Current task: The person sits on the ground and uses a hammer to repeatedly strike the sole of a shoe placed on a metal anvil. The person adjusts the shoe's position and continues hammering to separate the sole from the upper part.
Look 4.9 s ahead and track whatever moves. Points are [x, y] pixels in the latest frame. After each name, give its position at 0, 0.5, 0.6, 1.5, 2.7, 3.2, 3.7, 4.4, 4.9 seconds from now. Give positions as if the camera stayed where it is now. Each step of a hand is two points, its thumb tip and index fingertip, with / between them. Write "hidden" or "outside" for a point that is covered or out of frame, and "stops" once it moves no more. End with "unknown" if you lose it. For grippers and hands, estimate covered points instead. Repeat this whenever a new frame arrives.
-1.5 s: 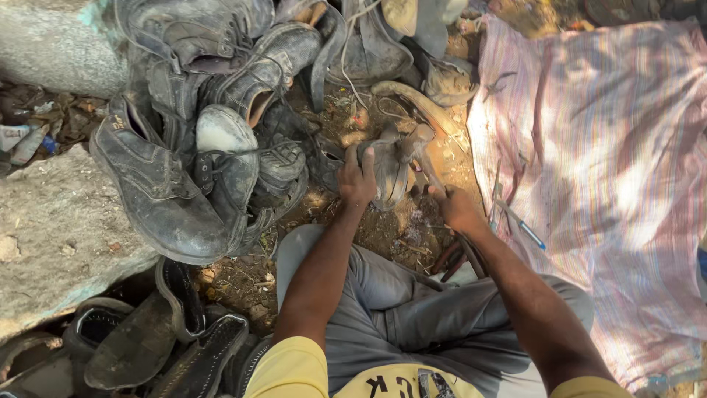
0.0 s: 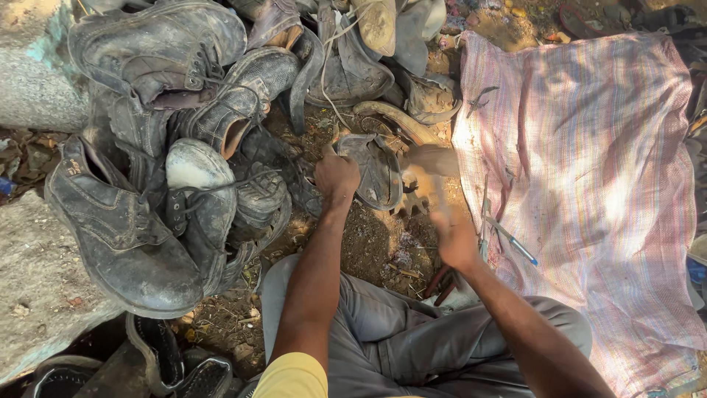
metal-handled hammer: [437, 188] [643, 190] [647, 207] [415, 200] [619, 197] [428, 180] [403, 194] [462, 175] [565, 120]
worn black leather shoe upper: [370, 169] [366, 163] [366, 166] [368, 169] [371, 168] [367, 165] [358, 161] [365, 154] [359, 162]
left hand: [346, 156]/[328, 145] [345, 150]/[326, 134] [344, 150]/[326, 135] [347, 152]/[333, 138] [351, 149]/[339, 130] [349, 145]/[336, 127] [336, 143]/[323, 125] [346, 136]/[331, 117] [343, 138]/[332, 124]
right hand: [440, 214]/[447, 220] [625, 208]/[568, 198] [684, 234]/[604, 205] [426, 224]/[436, 227] [582, 214]/[543, 204] [445, 207]/[445, 224] [432, 218]/[443, 220] [453, 210]/[454, 217] [519, 194]/[494, 201]

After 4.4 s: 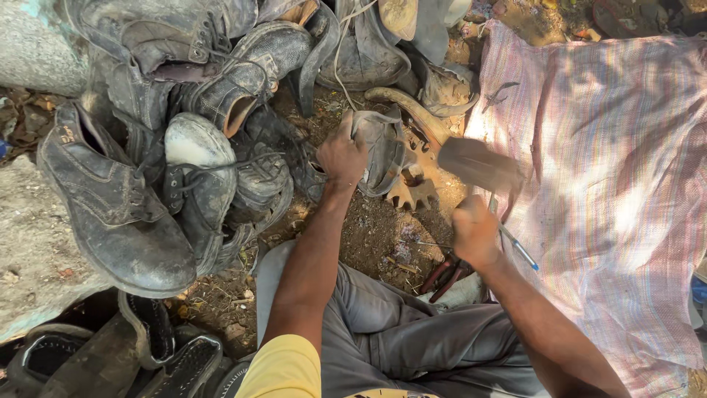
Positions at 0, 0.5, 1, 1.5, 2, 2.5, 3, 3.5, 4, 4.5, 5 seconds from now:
metal-handled hammer: [478, 182] [602, 139] [426, 195] [436, 188] [431, 213] [457, 258] [457, 258] [457, 258] [457, 258] [429, 215] [433, 212]
worn black leather shoe upper: [378, 150] [371, 159] [371, 164] [373, 159] [358, 152] [382, 197] [373, 221] [353, 200] [358, 208] [348, 170] [360, 184]
left hand: [360, 131]/[347, 109] [357, 132]/[348, 117] [353, 142]/[340, 123] [357, 135]/[342, 117] [324, 140]/[312, 125] [363, 187]/[360, 167] [353, 204]/[354, 185] [328, 168]/[321, 169] [314, 175]/[311, 174] [329, 176]/[307, 162] [349, 155]/[344, 152]
right hand: [464, 216]/[463, 224] [540, 210]/[511, 214] [441, 220]/[448, 245] [441, 219]/[449, 227] [439, 232]/[443, 239] [399, 243]/[388, 218] [380, 254]/[377, 244] [368, 262]/[367, 252] [398, 247]/[400, 232] [431, 244]/[446, 227] [429, 233]/[435, 231]

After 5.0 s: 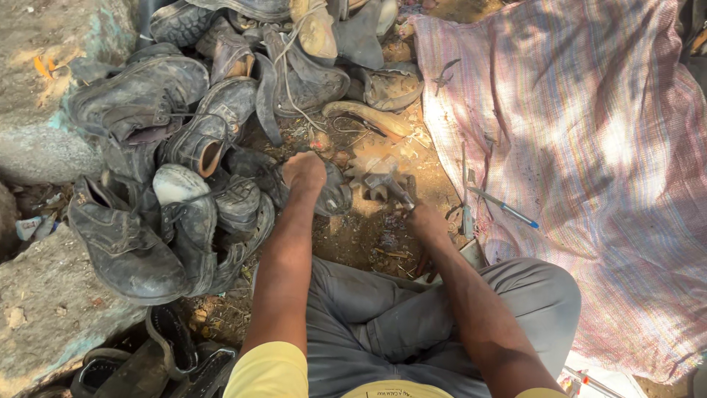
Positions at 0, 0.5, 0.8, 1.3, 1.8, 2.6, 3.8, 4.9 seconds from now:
metal-handled hammer: [400, 195] [398, 195] [398, 203] [393, 180] [372, 192] [384, 183] [468, 142] [392, 201]
worn black leather shoe upper: [331, 188] [319, 170] [327, 159] [329, 147] [338, 144] [343, 138] [345, 148] [339, 161]
left hand: [313, 166]/[311, 165] [306, 192]/[289, 182] [314, 184]/[301, 173] [321, 187]/[305, 165] [328, 186]/[312, 164] [332, 187]/[319, 167] stops
right hand: [408, 215]/[415, 212] [401, 219]/[403, 222] [397, 223]/[398, 224] [397, 211]/[406, 222] [376, 213]/[389, 230] [398, 205]/[408, 229] [498, 173]/[481, 158] [402, 220]/[412, 235]

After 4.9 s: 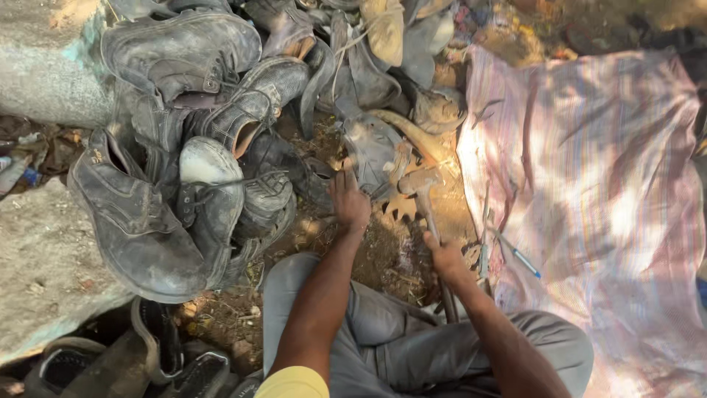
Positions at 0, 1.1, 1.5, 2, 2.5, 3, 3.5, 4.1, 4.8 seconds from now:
metal-handled hammer: [425, 210] [426, 225] [418, 220] [419, 214] [418, 219] [423, 212] [420, 219] [418, 215] [656, 228]
worn black leather shoe upper: [373, 153] [375, 143] [372, 153] [367, 147] [369, 153] [391, 137] [376, 133] [366, 140] [380, 146]
left hand: [358, 179]/[351, 155] [356, 179]/[346, 153] [352, 142]/[322, 144] [334, 143]/[316, 135] [337, 139]/[324, 108] [367, 123]/[359, 103] [358, 138]/[337, 123] [356, 144]/[348, 133] [360, 148]/[345, 130]
right hand: [427, 231]/[431, 248] [423, 246]/[427, 266] [413, 239]/[415, 260] [413, 235]/[410, 250] [408, 238]/[409, 251] [409, 234]/[410, 246] [408, 239]/[407, 249] [414, 231]/[408, 248] [593, 235]/[564, 217]

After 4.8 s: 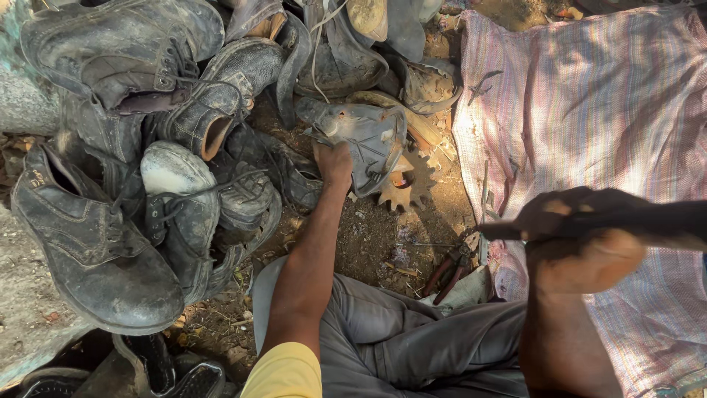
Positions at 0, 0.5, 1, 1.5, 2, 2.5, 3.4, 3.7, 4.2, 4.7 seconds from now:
metal-handled hammer: [657, 224] [426, 206] [482, 179] [624, 218] [428, 188] [474, 182] [412, 205] [429, 209] [445, 262] [445, 262]
worn black leather shoe upper: [365, 140] [366, 140] [369, 140] [364, 133] [362, 130] [362, 131] [358, 148] [352, 137] [387, 175] [397, 185]
left hand: [344, 144]/[327, 126] [347, 140]/[325, 120] [348, 145]/[331, 127] [344, 141]/[326, 121] [344, 137]/[321, 120] [341, 140]/[321, 122] [336, 150]/[318, 132] [333, 150]/[312, 135] [351, 183]/[351, 173] [353, 195]/[348, 167]
right hand: [589, 235]/[557, 213] [436, 225]/[436, 253] [429, 209]/[440, 218] [627, 224]/[582, 219] [435, 223]/[437, 244] [428, 200]/[432, 205] [419, 234]/[427, 244] [433, 236]/[430, 255] [412, 213]/[415, 203] [430, 206]/[430, 192]

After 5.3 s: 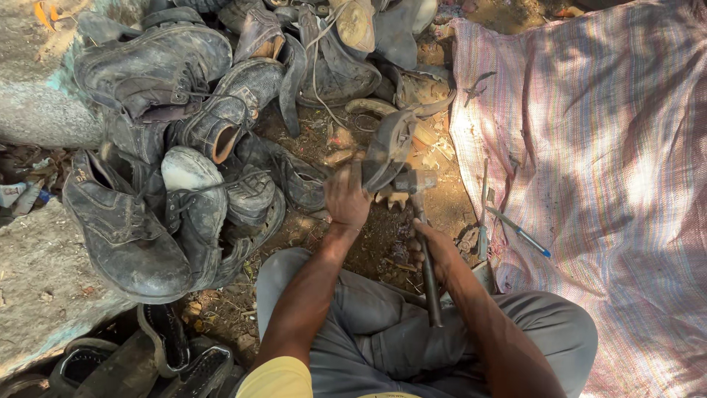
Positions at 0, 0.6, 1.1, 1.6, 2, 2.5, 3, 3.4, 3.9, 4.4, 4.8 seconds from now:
metal-handled hammer: [419, 212] [451, 167] [404, 166] [578, 156] [420, 196] [418, 222] stops
worn black leather shoe upper: [387, 149] [374, 136] [373, 141] [384, 147] [387, 157] [364, 145] [391, 177] [381, 191] [384, 196] [374, 191] [359, 205]
left hand: [358, 183]/[352, 161] [361, 184]/[350, 162] [366, 186]/[355, 160] [371, 188]/[359, 163] [366, 187]/[358, 163] [362, 193]/[345, 171] [370, 215]/[355, 191] [349, 189]/[346, 198] [356, 191]/[336, 189] [356, 190]/[349, 200] [346, 185]/[330, 187]
right hand: [415, 222]/[415, 234] [448, 200]/[445, 212] [414, 174]/[423, 190] [580, 172]/[553, 169] [417, 201]/[424, 218] [401, 211]/[418, 204] [396, 203]/[393, 209] [386, 239]/[382, 224] [389, 211]/[394, 203] [368, 228]/[374, 217] [368, 233]/[372, 221]

